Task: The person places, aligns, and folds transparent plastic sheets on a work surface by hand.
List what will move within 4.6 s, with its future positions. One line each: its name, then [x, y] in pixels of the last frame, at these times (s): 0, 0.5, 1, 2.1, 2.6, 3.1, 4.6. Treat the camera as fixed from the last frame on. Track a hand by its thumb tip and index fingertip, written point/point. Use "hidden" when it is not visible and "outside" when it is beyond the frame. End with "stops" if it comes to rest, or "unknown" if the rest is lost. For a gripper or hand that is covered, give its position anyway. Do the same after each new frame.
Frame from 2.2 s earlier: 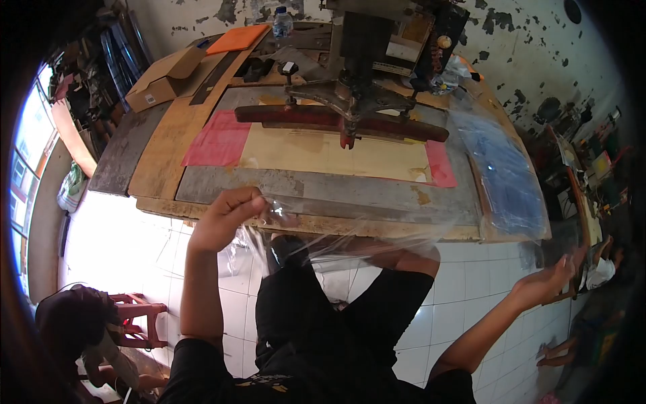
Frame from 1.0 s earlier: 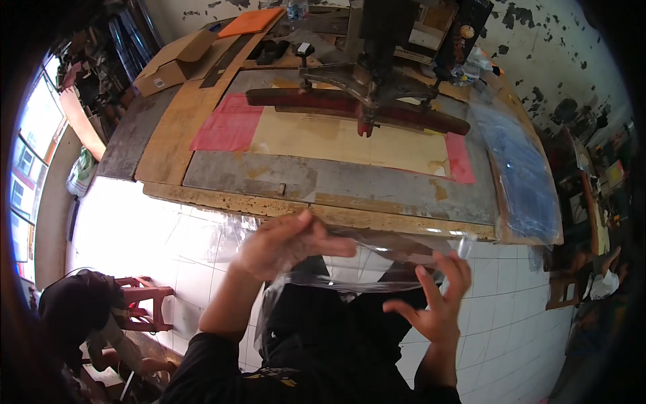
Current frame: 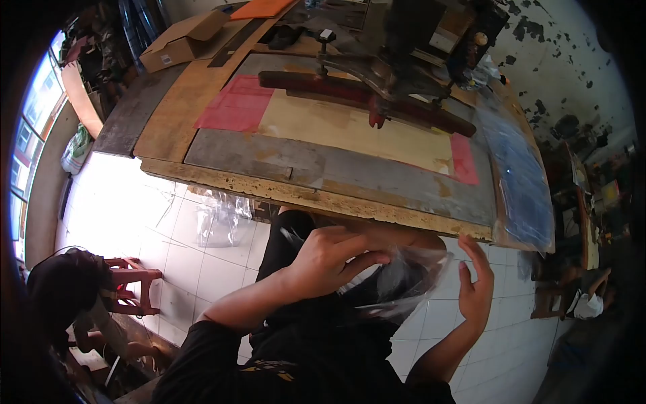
clear plastic sheet: [389, 281] [388, 297] [388, 298] [372, 255] [374, 251] [374, 240] [367, 200]
left hand: [380, 264]/[383, 252] [385, 271]/[391, 253] [388, 273]/[387, 246] [303, 194]/[307, 168] [310, 192]/[312, 167] [302, 169]/[299, 148] [314, 123]/[319, 117]
right hand: [463, 261]/[461, 242] [396, 273]/[401, 252] [399, 259]/[401, 246] [459, 199]/[451, 200] [460, 197]/[450, 199] [458, 192]/[452, 196] [427, 150]/[429, 147]

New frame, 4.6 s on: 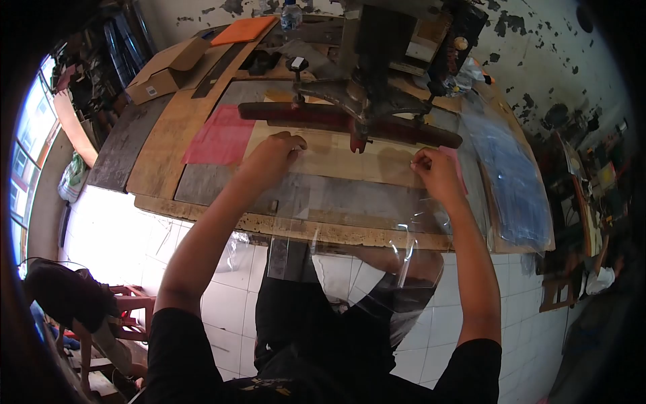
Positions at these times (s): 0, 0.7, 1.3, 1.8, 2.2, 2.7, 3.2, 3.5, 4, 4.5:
clear plastic sheet: [355, 224] [353, 212] [353, 208] [352, 201] [346, 201] stops
left hand: [296, 153]/[300, 145] [302, 187]/[306, 157] [309, 197]/[309, 151] [310, 190]/[310, 143] [309, 188]/[309, 143] [308, 189]/[308, 143] [309, 189]/[308, 142] [305, 192]/[304, 147] [288, 207]/[280, 176] [282, 204]/[280, 180]
right hand: [413, 167]/[415, 164] [414, 177]/[413, 169] [405, 194]/[413, 161] [404, 188]/[411, 157] [404, 188]/[409, 155] [404, 187]/[408, 154] [404, 186]/[411, 156] [404, 187]/[412, 159] [408, 220]/[419, 193] [407, 219]/[419, 192]

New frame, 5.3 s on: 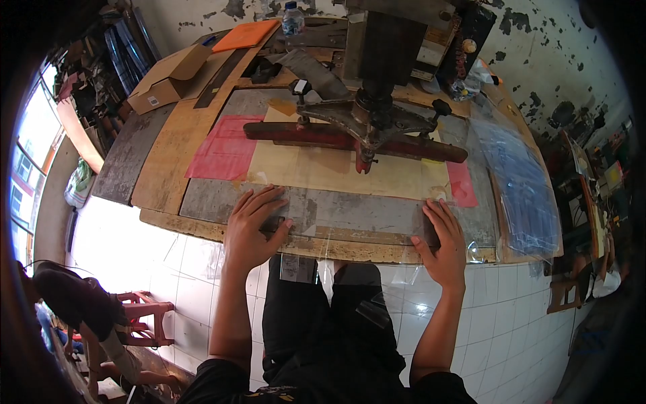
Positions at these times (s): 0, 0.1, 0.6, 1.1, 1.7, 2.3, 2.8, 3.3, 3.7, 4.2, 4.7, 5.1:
clear plastic sheet: [351, 222] [351, 222] hidden hidden [350, 225] [365, 236] [376, 254] [370, 254] [356, 235] [360, 216] [358, 218] [354, 218]

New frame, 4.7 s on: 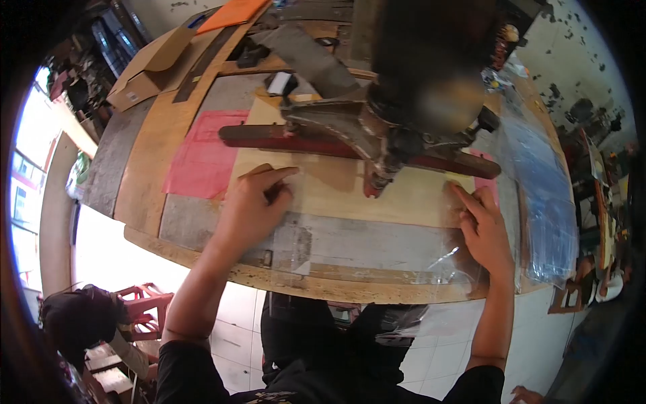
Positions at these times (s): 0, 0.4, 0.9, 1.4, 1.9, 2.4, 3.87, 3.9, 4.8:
clear plastic sheet: [363, 252] [358, 251] [356, 254] [355, 257] [355, 261] [354, 262] [400, 318] [407, 292] [405, 354]
left hand: [282, 192]/[294, 170] [281, 190]/[291, 170] [280, 189]/[292, 169] [283, 225]/[283, 204] [281, 242]/[277, 221] [279, 244]/[275, 225] [309, 285]/[299, 231] [315, 276]/[295, 223] [264, 402]/[294, 376]
right hand: [463, 216]/[454, 188] [464, 216]/[453, 186] [466, 215]/[455, 185] [458, 246]/[464, 221] [454, 250]/[464, 224] [454, 250]/[464, 224] [513, 298]/[513, 288] [513, 306]/[513, 294] [545, 321]/[552, 295]

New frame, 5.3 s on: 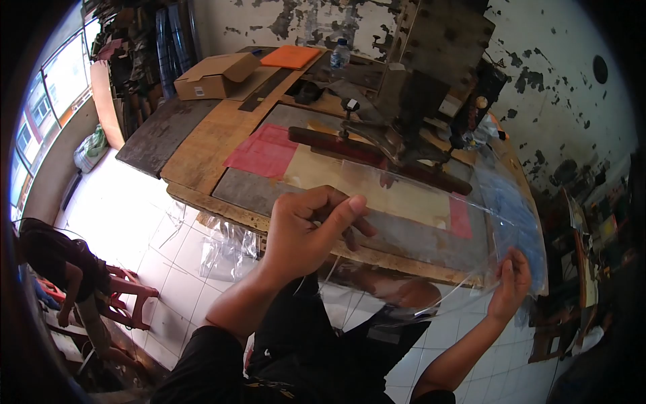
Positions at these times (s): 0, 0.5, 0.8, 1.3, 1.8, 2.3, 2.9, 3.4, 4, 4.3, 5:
clear plastic sheet: [414, 247] [396, 246] [389, 243] [396, 249] [376, 241] [341, 248] [323, 261] [362, 277] [391, 311] [392, 312] [396, 305]
left hand: [356, 199]/[358, 216] [315, 176]/[318, 188] [311, 185]/[301, 176] [410, 298]/[397, 288] [406, 288]/[409, 256] [322, 265]/[327, 259] [241, 202]/[244, 195] [332, 248]/[319, 240] [366, 283]/[376, 269] [373, 279]/[380, 264] [377, 274]/[367, 257]
right hand: [507, 261]/[508, 250] [481, 260]/[490, 247] [470, 254]/[481, 240] [453, 253]/[464, 239] [427, 261]/[447, 240] [387, 296]/[358, 281] [408, 312]/[407, 313] [411, 327]/[412, 325] [370, 299]/[386, 245] [381, 288]/[391, 255] [415, 254]/[417, 248]

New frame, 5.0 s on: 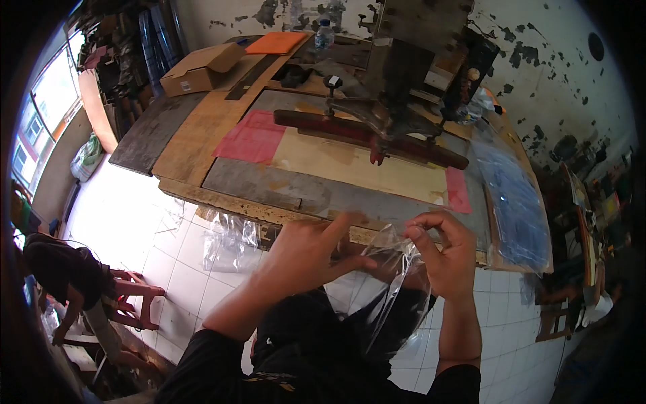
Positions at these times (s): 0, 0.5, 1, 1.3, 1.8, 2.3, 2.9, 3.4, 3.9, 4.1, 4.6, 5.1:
clear plastic sheet: [389, 288] [387, 278] [392, 272] [392, 272] [393, 272] [379, 246] [366, 267] [374, 252] [374, 250] [374, 249] [364, 259] [360, 248]
left hand: [367, 255]/[356, 237] [340, 241]/[329, 233] [350, 247]/[349, 235] [350, 245]/[345, 237] [349, 241]/[340, 235] [331, 190]/[327, 184] [308, 233]/[309, 225] [325, 191]/[326, 176] [324, 190]/[326, 176] [322, 187]/[325, 178] [307, 205]/[310, 198] [298, 218]/[298, 218]
right hand: [407, 232]/[408, 225] [434, 218]/[431, 216] [446, 214]/[443, 211] [449, 215]/[445, 211] [453, 212]/[448, 210] [462, 197]/[459, 196] [432, 222]/[429, 224] [446, 209]/[441, 213] [447, 210]/[442, 213] [447, 211]/[443, 215] [444, 239]/[441, 239] [432, 256]/[430, 249]

